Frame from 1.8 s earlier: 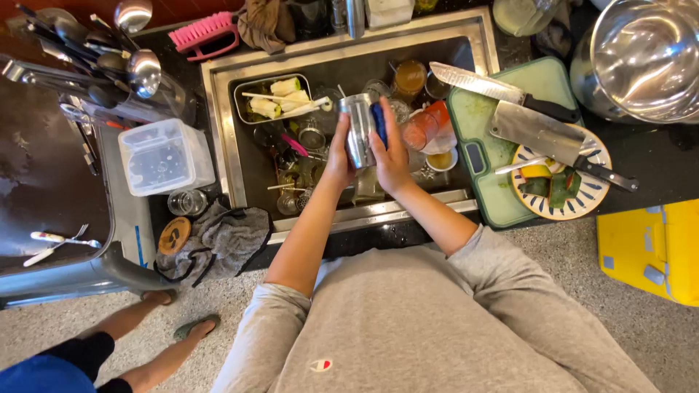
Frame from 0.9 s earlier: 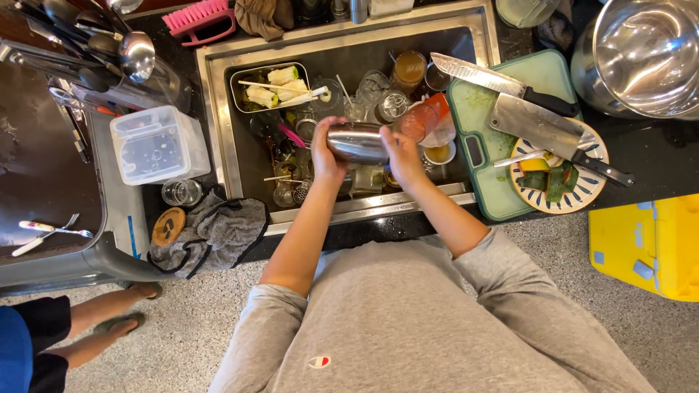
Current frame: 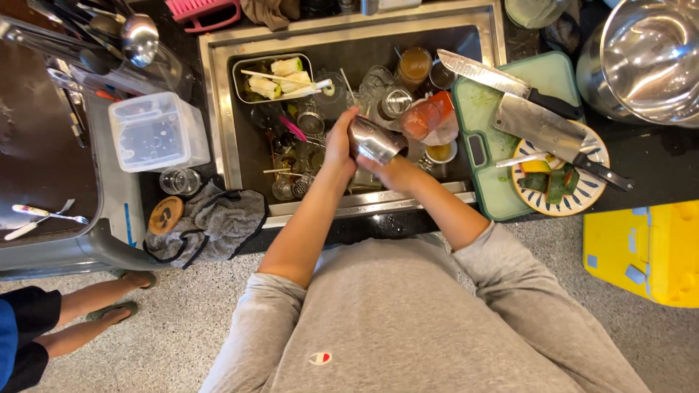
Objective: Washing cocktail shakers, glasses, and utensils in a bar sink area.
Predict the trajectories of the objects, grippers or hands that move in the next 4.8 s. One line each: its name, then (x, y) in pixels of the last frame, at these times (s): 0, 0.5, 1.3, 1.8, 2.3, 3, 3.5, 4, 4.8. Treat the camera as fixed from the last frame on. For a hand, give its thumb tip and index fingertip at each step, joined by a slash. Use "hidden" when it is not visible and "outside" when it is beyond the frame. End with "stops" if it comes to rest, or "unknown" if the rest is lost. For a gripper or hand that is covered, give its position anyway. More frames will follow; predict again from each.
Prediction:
stainless steel shaker tin: (375, 141) (377, 139) (371, 139) (349, 121) (374, 123) (387, 133) (386, 140) (391, 157) (355, 141)
blue scrub sponge: hidden hidden hidden (385, 142) (387, 144) (409, 132) hidden hidden (378, 138)
left hand: (350, 108)/(360, 107) (346, 102)/(362, 110) (332, 109)/(356, 110) (321, 105)/(331, 102) (341, 113)/(362, 113) (396, 159)/(380, 110) (401, 165)/(378, 113) (410, 175)/(385, 130) (331, 114)/(365, 115)
right hand: (364, 154)/(358, 136) (365, 152)/(355, 134) (352, 170)/(352, 141) (413, 108)/(375, 113) (365, 136)/(376, 124) (399, 109)/(401, 137) (424, 108)/(381, 107) (398, 123)/(378, 126) (365, 141)/(381, 97)

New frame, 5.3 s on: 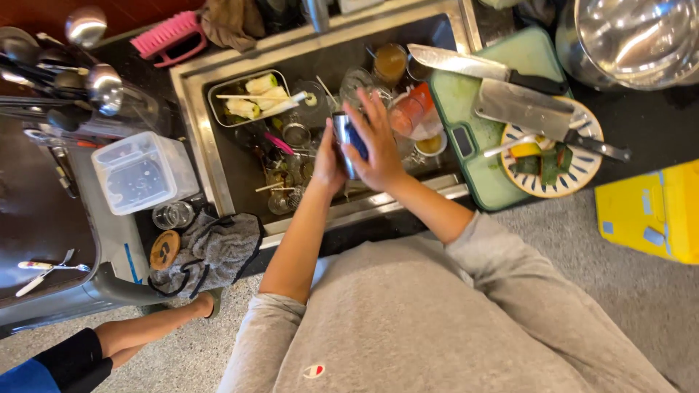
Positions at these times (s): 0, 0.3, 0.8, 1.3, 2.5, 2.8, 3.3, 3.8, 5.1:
stainless steel shaker tin: (346, 144) (325, 133) (326, 125) (333, 112) (358, 44) (364, 103) (330, 85) (341, 74) (338, 67)
blue scrub sponge: (357, 142) (349, 144) (347, 140) (379, 139) (392, 134) (389, 139) (387, 134) (386, 122) (384, 126)
left hand: (324, 120)/(352, 122) (293, 119)/(332, 110) (309, 124)/(336, 114) (344, 109)/(329, 98) (378, 44)/outside (360, 87)/(349, 78) (300, 80)/(324, 68) (315, 71)/(344, 64) (310, 69)/(320, 66)
right hand: (344, 141)/(348, 101) (340, 146)/(350, 102) (337, 147)/(351, 100) (390, 123)/(376, 122) (400, 121)/(394, 118) (395, 130)/(389, 130) (395, 121)/(389, 121) (392, 111)/(389, 115) (389, 115)/(385, 117)

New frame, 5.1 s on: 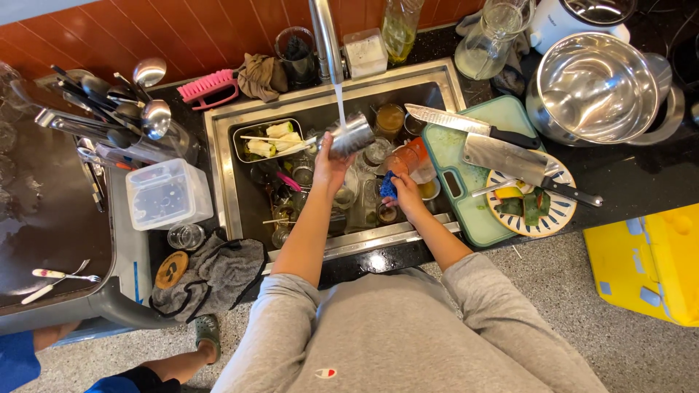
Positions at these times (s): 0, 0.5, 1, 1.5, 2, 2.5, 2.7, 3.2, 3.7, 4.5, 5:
stainless steel shaker tin: (349, 136) (342, 144) (344, 137) (353, 134) (338, 138) (330, 133) (325, 136) (334, 150) (345, 157) (353, 120) (358, 114)
left hand: (326, 136)/(334, 135) (315, 130)/(337, 127) (318, 129)/(341, 124) (334, 118)/(353, 121) (319, 128)/(333, 127) (311, 134)/(330, 139) (311, 137)/(330, 138) (306, 152)/(337, 150) (321, 158)/(359, 168) (353, 123)/(387, 124) (358, 117)/(392, 120)

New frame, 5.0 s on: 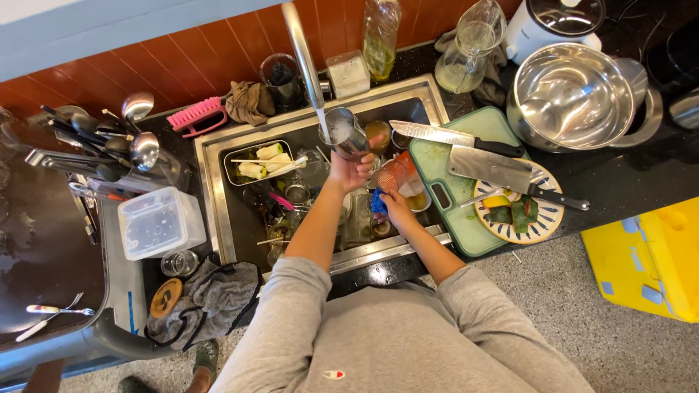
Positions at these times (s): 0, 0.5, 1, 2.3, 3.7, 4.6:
stainless steel shaker tin: (345, 133) (312, 183) (301, 155) (307, 146) (329, 167) (339, 162)
left hand: (345, 136)/(379, 137) (302, 174)/(301, 174) (295, 141)/(283, 133) (282, 145)/(298, 150) (308, 164)/(339, 164) (337, 159)/(356, 165)

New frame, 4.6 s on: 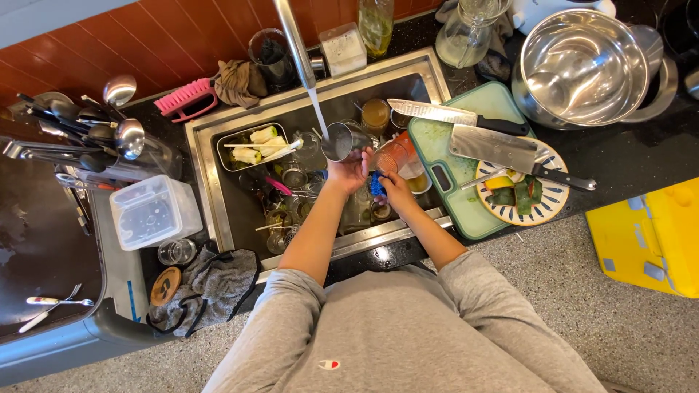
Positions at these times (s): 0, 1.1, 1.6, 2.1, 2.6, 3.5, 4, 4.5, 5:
stainless steel shaker tin: (341, 146) (339, 153) (317, 156) (306, 141) (346, 129) (337, 138) (331, 139) (346, 143) (332, 136)
left hand: (338, 143)/(359, 149) (330, 148)/(357, 162) (312, 148)/(294, 151) (321, 137)/(284, 124) (366, 119)/(337, 100) (348, 128)/(325, 115) (309, 141)/(338, 137) (337, 148)/(367, 152) (311, 142)/(336, 143)

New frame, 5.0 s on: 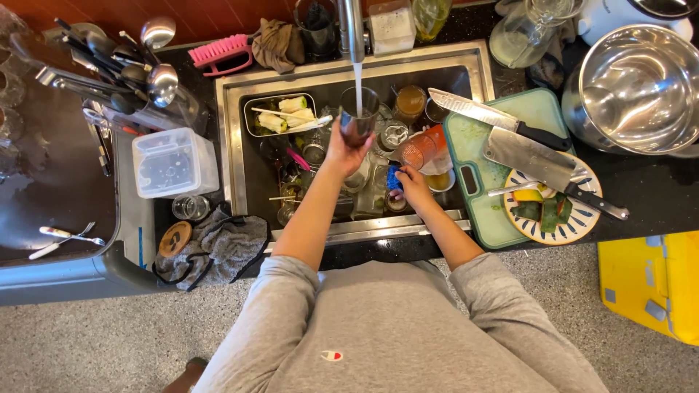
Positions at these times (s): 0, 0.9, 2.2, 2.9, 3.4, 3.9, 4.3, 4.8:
stainless steel shaker tin: (358, 116) (339, 126) (331, 135) (373, 108) (344, 130) (349, 184) (337, 182) (214, 197)
blue scrub sponge: (394, 178) (393, 177) (395, 180) (394, 177) (397, 176) (415, 175) (419, 167) (375, 178)
left hand: (336, 119)/(361, 123) (318, 128)/(347, 136) (301, 141)/(316, 134) (382, 109)/(364, 98) (362, 141)/(338, 121) (339, 163)/(364, 182) (350, 197)/(327, 168) (225, 207)/(193, 199)
right hand: (397, 173)/(395, 175) (395, 173)/(393, 174) (399, 173)/(398, 175) (398, 170)/(395, 171) (398, 170)/(396, 168) (418, 166)/(415, 167) (422, 160)/(421, 161) (381, 163)/(374, 163)

